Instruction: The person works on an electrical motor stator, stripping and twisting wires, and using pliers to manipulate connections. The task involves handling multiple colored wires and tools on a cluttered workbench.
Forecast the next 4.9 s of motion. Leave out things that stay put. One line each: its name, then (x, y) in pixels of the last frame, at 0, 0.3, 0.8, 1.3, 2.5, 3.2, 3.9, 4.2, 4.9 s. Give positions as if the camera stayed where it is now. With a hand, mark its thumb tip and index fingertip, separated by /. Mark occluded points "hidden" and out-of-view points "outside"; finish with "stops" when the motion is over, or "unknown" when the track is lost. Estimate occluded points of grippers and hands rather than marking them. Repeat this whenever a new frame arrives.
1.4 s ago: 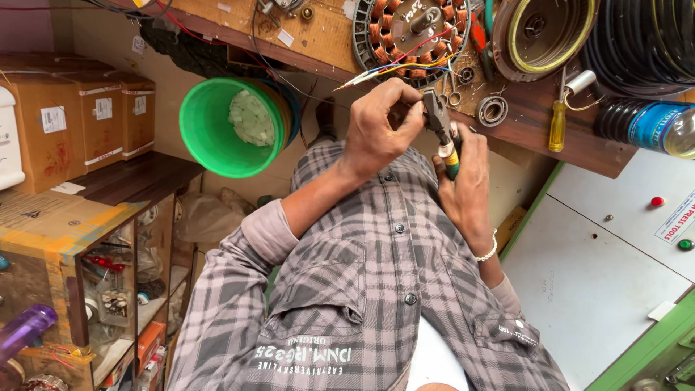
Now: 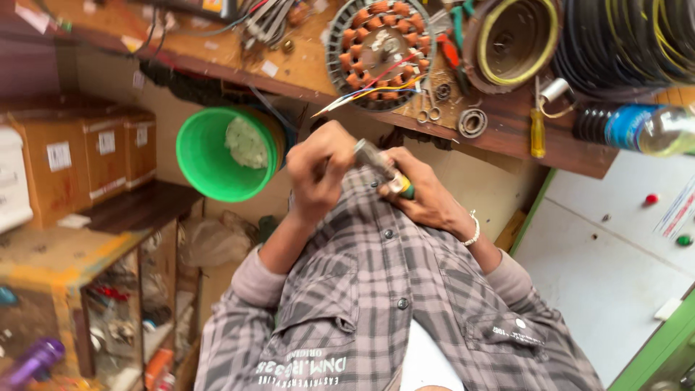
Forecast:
combination pliers with green and yellow handles: (386, 172) (496, 145) (494, 167) (486, 142) (509, 99) (403, 129) (350, 149) (348, 151) (364, 149)
wire stripper with teal handles: (463, 17) (463, 17) (463, 17) hidden (426, 128) (292, 211) (306, 183) (310, 178) (315, 188)
thin black wire: hidden (392, 129) (399, 133) (390, 101) (429, 74) (332, 147) hidden hidden (261, 150)
left hand: (346, 140)/(352, 155) (418, 158)/(414, 162) (458, 13)/(462, 3) outside (413, 135)/(430, 108) (328, 203)/(285, 163) (338, 172)/(292, 149) (343, 167)/(289, 146) (340, 175)/(333, 174)
right hand: (382, 188)/(381, 160) (456, 181)/(451, 152) (464, 200)/(453, 171) (454, 168)/(450, 139) (473, 123)/(472, 95) (383, 170)/(378, 142) (353, 181)/(339, 156) (355, 182)/(342, 155) (370, 190)/(355, 167)

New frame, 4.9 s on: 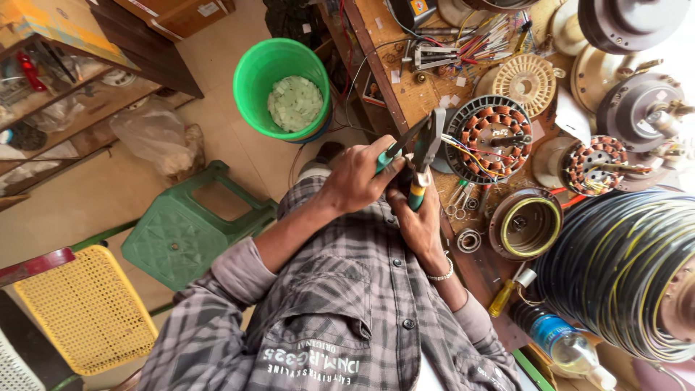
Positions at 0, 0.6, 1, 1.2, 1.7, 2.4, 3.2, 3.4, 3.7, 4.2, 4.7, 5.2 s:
combination pliers with green and yellow handles: (424, 163) (460, 170) (447, 148) (421, 161) (425, 163) (440, 189) (529, 238) (503, 197) (504, 178) (524, 175) stops
wire stripper with teal handles: (399, 147) (369, 121) (381, 133) (385, 130) (385, 135) (391, 161) (364, 121) (398, 137) (457, 177) (481, 217) (436, 162) (443, 63)
thin black wire: (358, 81) (356, 76) (354, 72) (344, 88) (349, 78) (379, 117) (395, 73) (401, 57) (435, 82) (443, 142) (443, 191) (440, 182)
left hand: (405, 159)/(393, 154) (389, 136)/(394, 151) (393, 141)/(380, 142) (393, 136)/(377, 133) (378, 141)/(372, 132) (410, 170)/(394, 173) (381, 139)/(378, 152) (409, 174)/(409, 165) (451, 211)/(451, 203) (473, 240)/(462, 230) (433, 176)/(444, 175) (441, 77)/(428, 69)
right hand: (393, 193)/(401, 168) (412, 194)/(424, 166) (416, 177)/(417, 153) (405, 186)/(419, 146) (404, 190)/(411, 157) (403, 212)/(406, 188) (502, 238)/(518, 230) (486, 197)/(515, 196) (511, 176)/(531, 183) (531, 229)/(563, 214) (524, 227)/(525, 216) (506, 236)/(517, 231)

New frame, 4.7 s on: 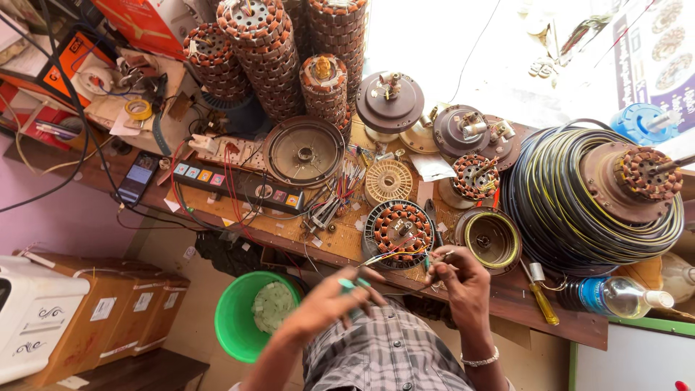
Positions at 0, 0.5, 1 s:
wire stripper with teal handles: (353, 285) (335, 214) (375, 218)
thin black wire: (380, 291) (373, 288) (402, 292)
left hand: (362, 292)/(372, 282) (341, 220)/(333, 222) (369, 264)/(376, 259)
right hand: (439, 264)/(435, 256) (440, 276)/(442, 268) (434, 304)/(440, 299)

